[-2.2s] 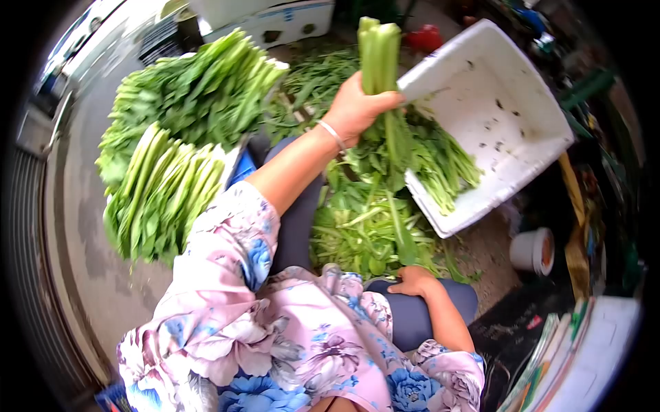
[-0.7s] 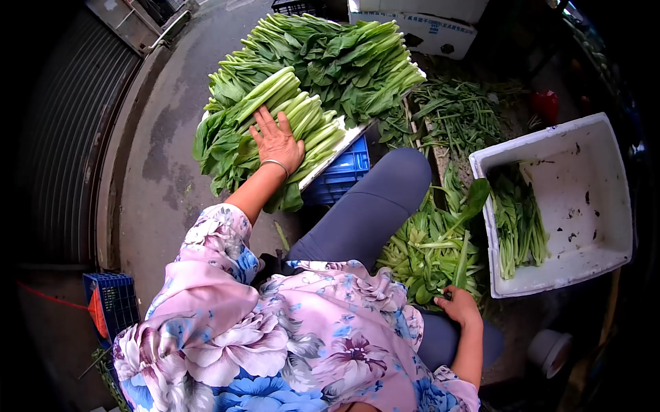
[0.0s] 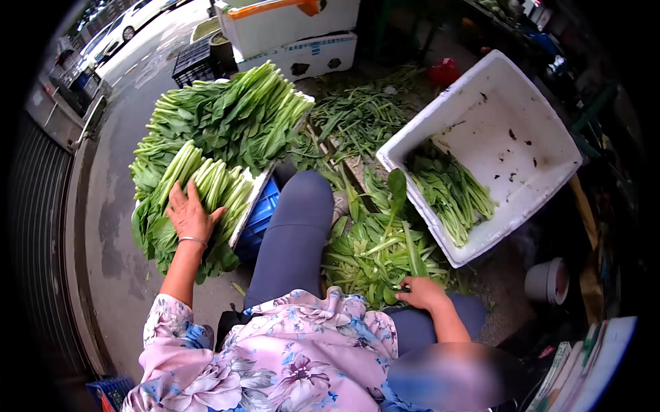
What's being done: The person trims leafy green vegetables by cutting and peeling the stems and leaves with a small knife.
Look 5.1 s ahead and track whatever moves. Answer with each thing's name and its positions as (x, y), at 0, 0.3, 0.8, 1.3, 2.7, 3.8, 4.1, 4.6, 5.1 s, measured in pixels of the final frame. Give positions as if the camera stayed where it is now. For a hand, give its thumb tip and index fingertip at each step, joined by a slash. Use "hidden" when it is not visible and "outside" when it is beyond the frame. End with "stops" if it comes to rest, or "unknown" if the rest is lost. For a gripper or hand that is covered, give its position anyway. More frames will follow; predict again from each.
small green-handled knife: hidden hidden hidden hidden (470, 239) hidden hidden (513, 170) (514, 235)
handful of leafy green stalks: hidden hidden hidden hidden hidden (463, 175) (462, 175) (480, 163) (466, 211)
left hand: (220, 209)/(189, 178) (229, 207)/(211, 176) (317, 206)/(312, 176) (430, 196)/(436, 173) (411, 214)/(417, 195) (417, 207)/(422, 187) (418, 207)/(424, 187) (426, 204)/(430, 186) (443, 156)/(440, 152)
right hand: (399, 294)/(406, 284) (407, 297)/(413, 288) (412, 315)/(415, 312) (411, 328)/(418, 322) (464, 237)/(467, 238) (487, 202)/(491, 196) (488, 201)/(492, 193) (508, 175)/(511, 179) (503, 221)/(501, 226)

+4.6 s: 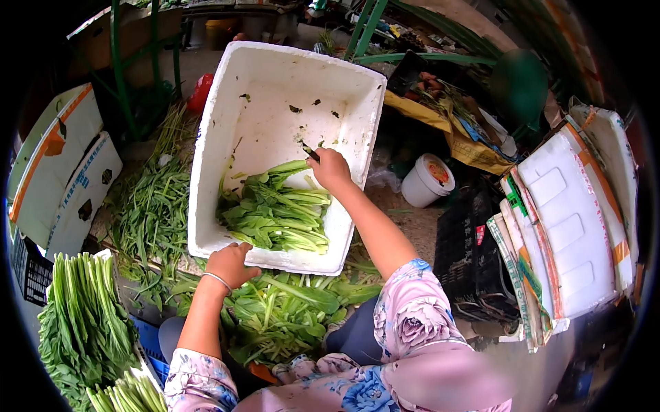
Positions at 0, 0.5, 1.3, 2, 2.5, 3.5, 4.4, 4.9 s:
small green-handled knife: (311, 154) (359, 232) (310, 264) (308, 272) (317, 261) hidden hidden hidden
handful of leafy green stalks: (274, 177) (294, 256) (292, 267) (287, 275) (285, 274) (239, 260) (253, 250) (235, 265)
left hand: (258, 272)/(247, 249) (231, 222)/(226, 218) (303, 270)/(302, 270) (299, 281)/(305, 271) (299, 280)/(299, 282) (197, 218)/(213, 223) (207, 222)/(232, 220) (205, 223)/(215, 229)
right hand: (310, 164)/(316, 164) (337, 233)/(340, 234) (316, 255)/(301, 253) (311, 276)/(298, 273) (316, 270)/(306, 259) (296, 270)/(294, 263) (294, 260)/(294, 256) (316, 248)/(314, 235)

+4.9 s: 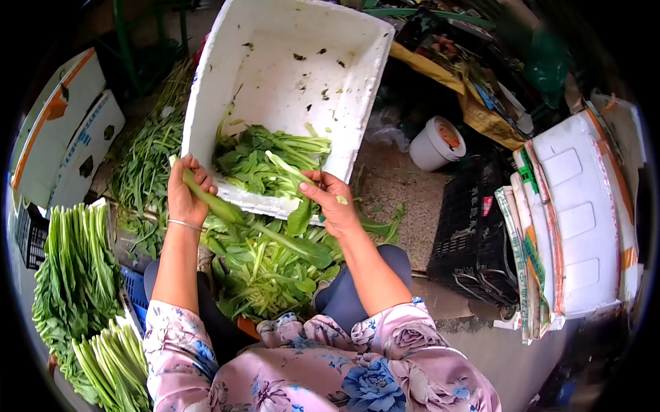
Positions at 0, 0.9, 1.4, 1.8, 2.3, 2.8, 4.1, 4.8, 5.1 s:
small green-handled knife: hidden (277, 257) (269, 209) (274, 214) (277, 206) (281, 209) (310, 140) (332, 106) (315, 162)
handful of leafy green stalks: (219, 206) (217, 204) (252, 221) (253, 220) (248, 217) (249, 219) (238, 201) (243, 196) (245, 203)
leafy green stalk: hidden hidden hidden hidden hidden hidden (248, 144) (274, 86) (263, 161)
left hand: (186, 157)/(197, 164) (232, 186)/(234, 182) (273, 227)/(270, 228) (273, 227)/(268, 229) (272, 227)/(271, 226) (274, 230)/(269, 228) (255, 202)/(252, 201) (258, 202)/(254, 200) (258, 209)/(251, 204)
right hand: (300, 187)/(300, 175) (278, 268)/(279, 253) (273, 209)/(263, 196) (277, 215)/(265, 203) (282, 210)/(271, 198) (278, 218)/(275, 193) (316, 154)/(320, 140) (320, 124)/(331, 114) (307, 179)/(316, 168)

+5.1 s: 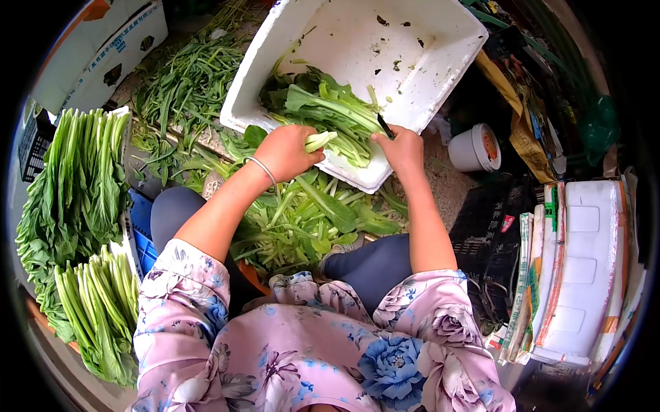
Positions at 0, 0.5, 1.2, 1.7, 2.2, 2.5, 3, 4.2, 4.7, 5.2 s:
small green-handled knife: (386, 128) (397, 148) (399, 174) (395, 142) (354, 160) (349, 171) (366, 157) (365, 160) (395, 153) (375, 148)
handful of leafy green stalks: (307, 145) (322, 137) (328, 113) (293, 143) (305, 178) (289, 175) (301, 177) (304, 145) (334, 169) (319, 175)
leafy green stalk: (335, 108) (349, 111) (369, 122) (316, 150) (316, 193) (293, 181) (315, 178) (311, 141) hidden hidden
leafy green stalk: hidden hidden hidden hidden hidden hidden hidden (341, 148) (331, 140) (338, 181)
left hand: (322, 156)/(313, 148) (332, 146)/(331, 126) (347, 117)/(340, 99) (321, 124)/(324, 110) (314, 194)/(319, 174) (304, 186)/(310, 168) (333, 180)/(325, 164) (316, 154)/(307, 145) (335, 166)/(357, 143) (342, 169)/(338, 153)
right hand: (374, 141)/(383, 133) (378, 144)/(393, 130) (400, 141)/(400, 136) (386, 143)/(382, 144) (363, 167)/(348, 149) (350, 180)/(337, 174) (346, 157)/(342, 148) (368, 169)/(370, 160) (378, 154)/(371, 143) (376, 158)/(362, 138)

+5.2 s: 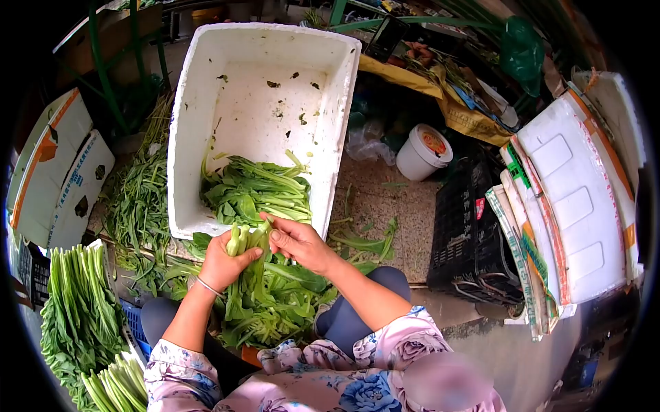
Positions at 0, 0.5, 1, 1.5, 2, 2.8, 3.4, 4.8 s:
small green-handled knife: (272, 224) (269, 230) (279, 243) (276, 246) (277, 252) (279, 252) (265, 251) (293, 216)
handful of leafy green stalks: (241, 263) (239, 265) (235, 271) (239, 271) (245, 274) (250, 279) (249, 270) (209, 255)
left hand: (259, 251)/(252, 238) (256, 260)/(251, 246) (252, 267)/(249, 253) (255, 270)/(250, 256) (265, 283)/(264, 267) (268, 298)/(270, 274) (267, 285)/(263, 254) (240, 252)/(237, 233)
right hand: (271, 234)/(262, 217) (275, 240)/(261, 232) (268, 249)/(263, 237) (265, 252)/(263, 243) (264, 261)/(252, 242) (263, 276)/(256, 259) (270, 260)/(261, 240) (271, 224)/(274, 213)

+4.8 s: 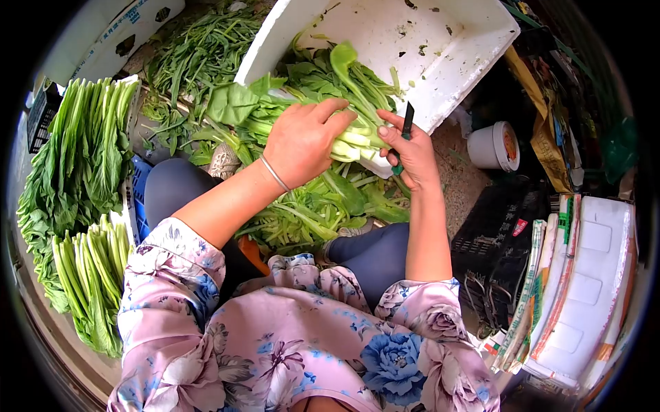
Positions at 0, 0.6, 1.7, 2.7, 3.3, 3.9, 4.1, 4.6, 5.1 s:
small green-handled knife: (405, 134) (380, 127) (459, 162) (373, 143) (376, 136) (377, 144) (377, 147) (389, 147) hidden
handful of leafy green stalks: (294, 126) (317, 150) (281, 110) (321, 157) (322, 161) (332, 173) (335, 177) (347, 187) (348, 191)
leafy green stalk: (356, 93) (349, 145) hidden hidden hidden hidden hidden hidden hidden
leafy green stalk: hidden hidden (450, 100) (342, 173) (341, 163) hidden hidden hidden hidden
left hand: (334, 140)/(346, 118) (341, 153)/(335, 133) (308, 107)/(299, 93) (344, 154)/(354, 135) (341, 161)/(345, 141) (351, 180)/(367, 150) (353, 187)/(371, 152) (358, 191)/(378, 158) (349, 196)/(373, 162)
right hand: (382, 129)/(382, 118) (384, 135)/(371, 118) (486, 142)/(479, 142) (358, 145)/(357, 145) (359, 138)/(352, 119) (353, 143)/(354, 141) (350, 146)/(355, 132) (360, 152)/(361, 136) (362, 161)/(358, 132)

